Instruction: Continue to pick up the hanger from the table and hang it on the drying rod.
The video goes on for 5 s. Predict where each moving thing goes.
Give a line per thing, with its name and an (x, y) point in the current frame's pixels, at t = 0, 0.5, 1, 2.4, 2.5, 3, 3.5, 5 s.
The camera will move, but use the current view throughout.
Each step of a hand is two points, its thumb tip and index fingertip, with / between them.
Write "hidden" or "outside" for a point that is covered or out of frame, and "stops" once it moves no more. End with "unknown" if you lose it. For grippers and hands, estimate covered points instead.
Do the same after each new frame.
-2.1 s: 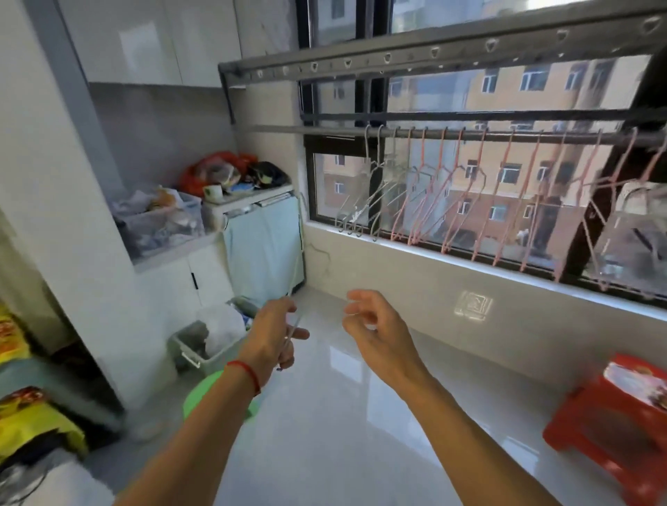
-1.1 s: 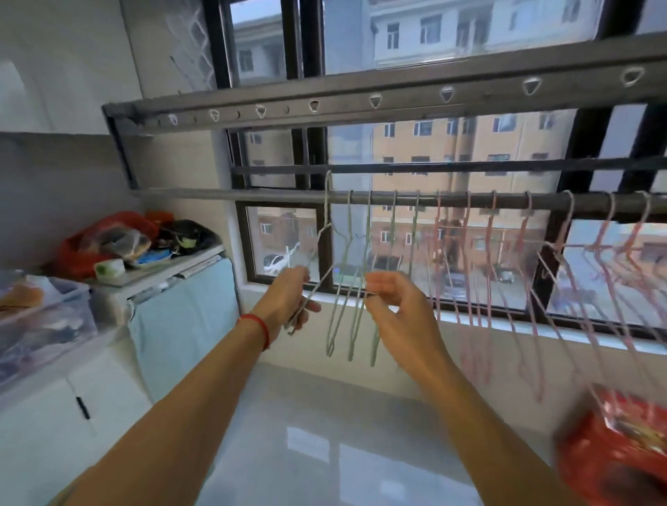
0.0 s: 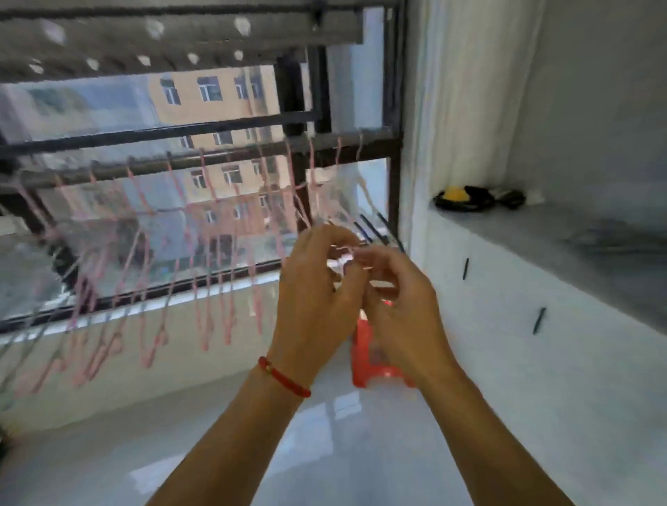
green wire hanger: hidden hidden hidden (660, 247) (635, 241) (510, 295) (378, 497) outside
left hand: (349, 262)/(357, 243) (614, 287)/(613, 270) (602, 273)/(587, 253) (613, 254)/(604, 258) (627, 247)/(631, 256) (546, 296)/(538, 318) (400, 474)/outside outside
right hand: (354, 276)/(353, 254) (654, 302)/(658, 291) (628, 284)/(635, 278) (629, 284)/(652, 273) (625, 285)/(639, 272) (586, 298)/(566, 303) (453, 428)/(431, 441) outside

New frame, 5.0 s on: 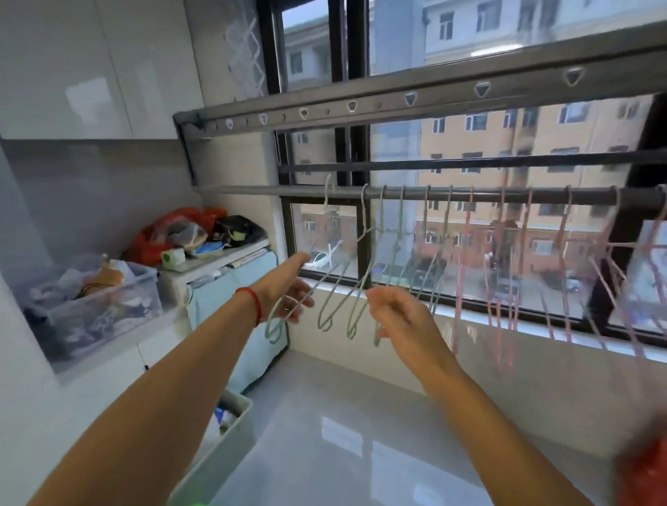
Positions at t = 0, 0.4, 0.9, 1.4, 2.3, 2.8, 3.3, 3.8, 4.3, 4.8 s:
green wire hanger: (311, 269) (326, 249) (334, 268) stops
left hand: (311, 257)/(311, 295) (323, 242)/(325, 276) (314, 237)/(314, 250) (664, 345)/outside unknown
right hand: (372, 296)/(365, 290) (356, 274)/(351, 260) (359, 284)/(355, 267) outside unknown

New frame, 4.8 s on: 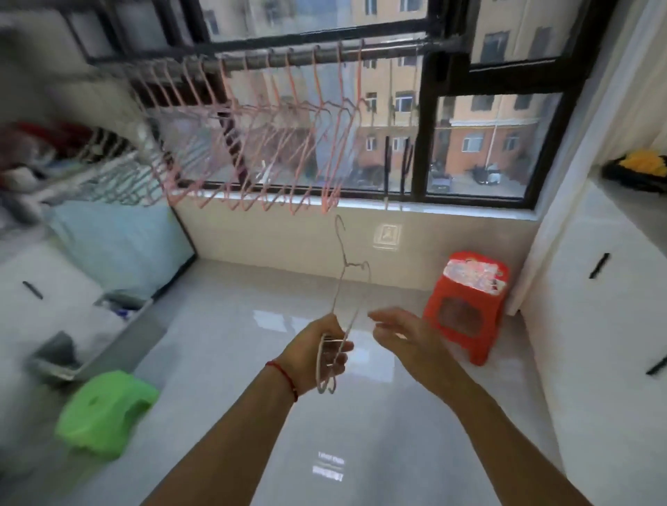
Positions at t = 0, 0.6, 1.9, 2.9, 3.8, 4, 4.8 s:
white wire hanger: (342, 308) (67, 346) (74, 139) hidden hidden hidden hidden
left hand: (345, 333)/(348, 342) (51, 380)/(38, 382) (51, 143)/(61, 154) (228, 175)/(233, 161) outside outside outside
right hand: (373, 331)/(369, 315) (61, 334)/(49, 324) (52, 141)/(43, 131) (243, 181)/(241, 164) outside outside outside

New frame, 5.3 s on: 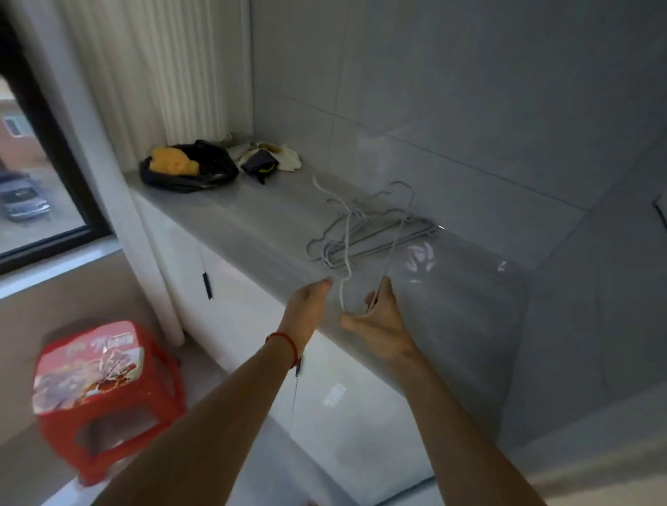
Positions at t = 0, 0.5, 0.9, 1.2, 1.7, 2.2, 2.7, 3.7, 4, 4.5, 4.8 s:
white wire hanger: (367, 245) (139, 465) hidden hidden hidden hidden hidden hidden hidden hidden hidden
left hand: (330, 280)/(332, 286) outside/(187, 502) unknown
right hand: (336, 315)/(365, 286) outside unknown

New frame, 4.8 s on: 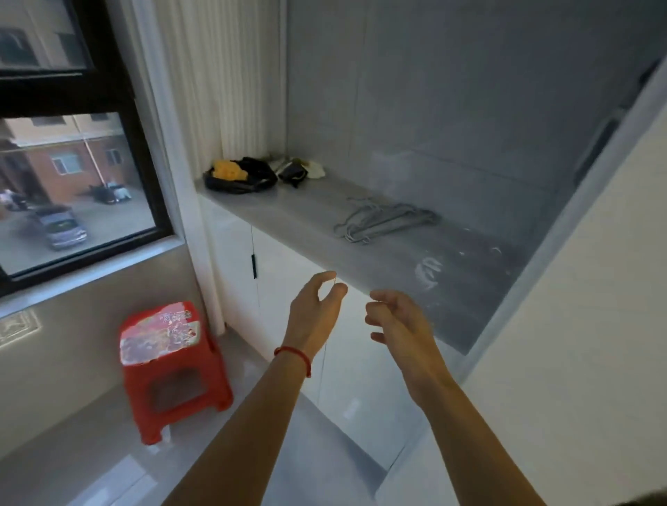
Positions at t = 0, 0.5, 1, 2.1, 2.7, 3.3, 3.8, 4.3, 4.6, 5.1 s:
white wire hanger: hidden hidden (379, 218) (271, 263) outside hidden hidden hidden hidden hidden
left hand: (341, 280)/(337, 268) (345, 234)/(337, 221) (335, 254)/(330, 236) (301, 277)/(303, 285) outside unknown
right hand: (371, 301)/(371, 292) (349, 234)/(362, 233) (349, 229)/(385, 226) (285, 280)/(289, 252) outside unknown

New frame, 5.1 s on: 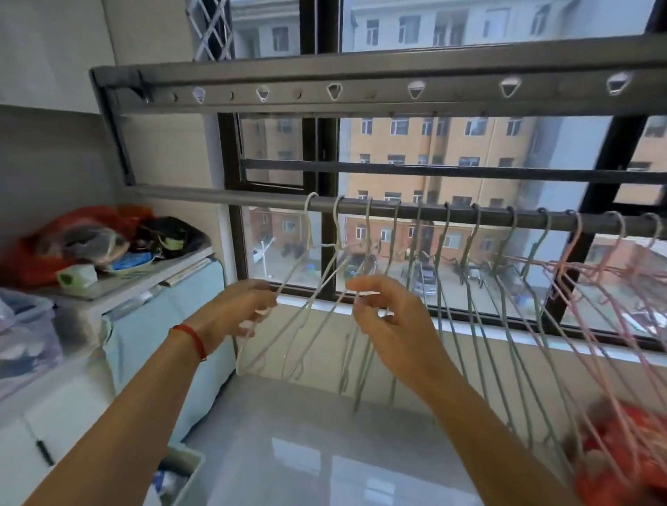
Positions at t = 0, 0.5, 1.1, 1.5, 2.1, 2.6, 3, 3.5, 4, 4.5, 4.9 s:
left hand: (275, 302)/(278, 292) outside unknown
right hand: (358, 304)/(347, 286) outside unknown

